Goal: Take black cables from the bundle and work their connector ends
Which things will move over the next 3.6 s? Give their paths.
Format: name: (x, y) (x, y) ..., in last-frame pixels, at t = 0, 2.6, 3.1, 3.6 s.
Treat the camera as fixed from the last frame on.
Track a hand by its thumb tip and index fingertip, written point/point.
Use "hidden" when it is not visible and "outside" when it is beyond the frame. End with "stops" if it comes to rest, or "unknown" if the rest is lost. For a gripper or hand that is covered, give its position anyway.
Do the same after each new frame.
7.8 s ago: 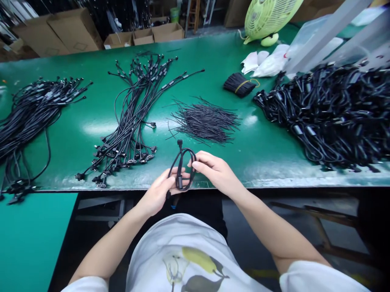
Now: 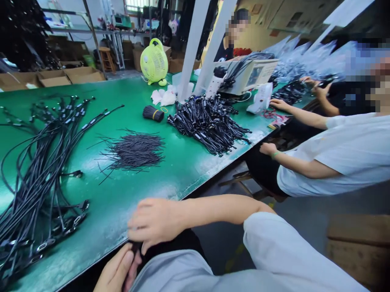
black cable with connectors: (136, 247) hidden hidden (135, 191)

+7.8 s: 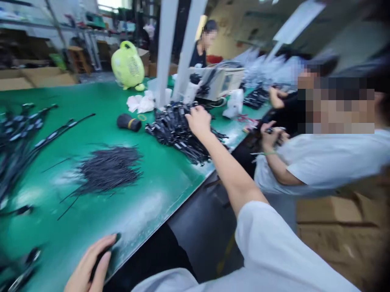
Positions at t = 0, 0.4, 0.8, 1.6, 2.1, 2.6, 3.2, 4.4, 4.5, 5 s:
black cable with connectors: hidden hidden hidden outside outside outside (2, 286) (56, 289) (54, 291) (66, 286)
right hand: (190, 115)/(194, 109) (118, 185)/(118, 185) (45, 222)/(52, 220) unknown

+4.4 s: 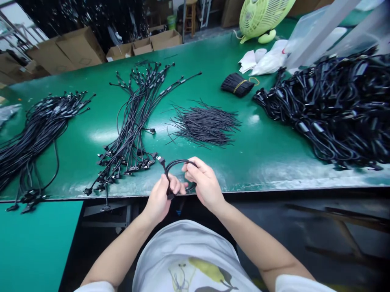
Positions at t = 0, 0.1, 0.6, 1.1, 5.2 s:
left hand: (164, 171)/(172, 187) (163, 171)/(172, 185) (187, 187)/(191, 183) (179, 183)/(183, 194) unknown
right hand: (187, 164)/(183, 170) (186, 165)/(180, 167) (189, 166)/(180, 164) (190, 180)/(183, 175) unknown

